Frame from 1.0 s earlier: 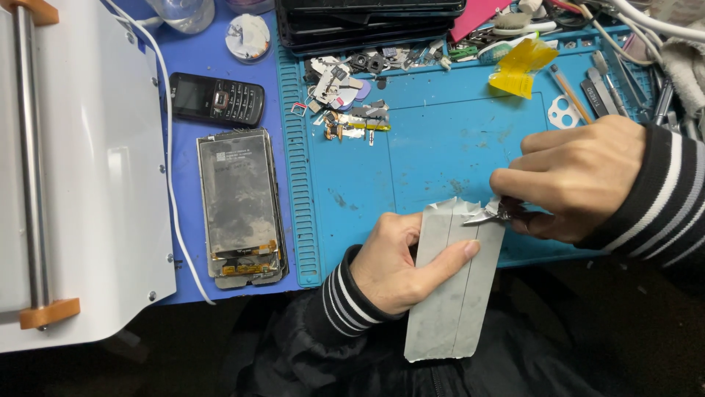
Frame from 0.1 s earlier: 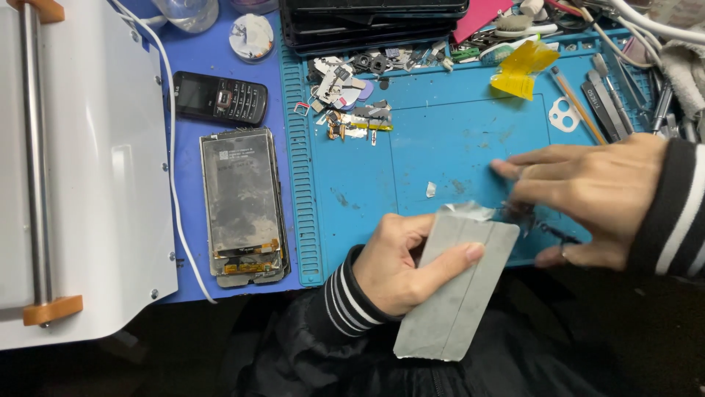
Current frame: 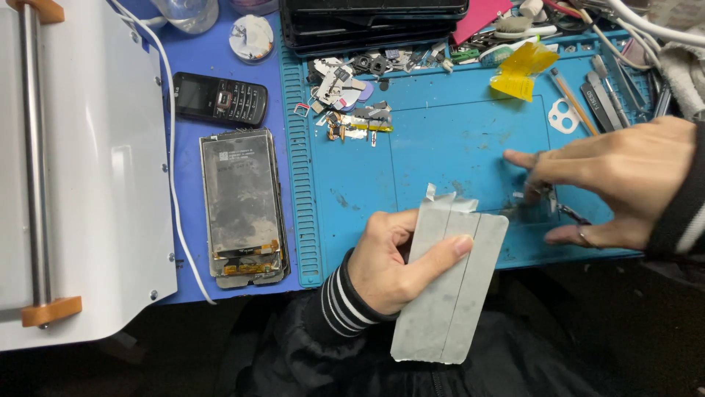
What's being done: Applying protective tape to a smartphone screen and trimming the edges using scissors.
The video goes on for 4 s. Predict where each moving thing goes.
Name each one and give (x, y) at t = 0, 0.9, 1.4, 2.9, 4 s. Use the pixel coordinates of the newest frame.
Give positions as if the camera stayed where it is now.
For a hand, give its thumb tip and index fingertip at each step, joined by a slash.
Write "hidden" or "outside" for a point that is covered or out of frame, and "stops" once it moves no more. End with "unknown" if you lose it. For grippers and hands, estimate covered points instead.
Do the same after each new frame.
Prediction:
smartphone screen covered in gray tape: (449, 285) (456, 284) (455, 286) (452, 286) (442, 301)
small metal scissors: (545, 206) (511, 237) (505, 222) (493, 229) (496, 227)
left hand: (461, 250)/(452, 256) (475, 262)/(475, 247) (472, 260)/(473, 250) (473, 260)/(468, 254) (478, 270)/(450, 282)
right hand: (569, 235)/(545, 192) (514, 305)/(536, 233) (523, 285)/(550, 224) (501, 299)/(531, 220) (510, 289)/(544, 219)

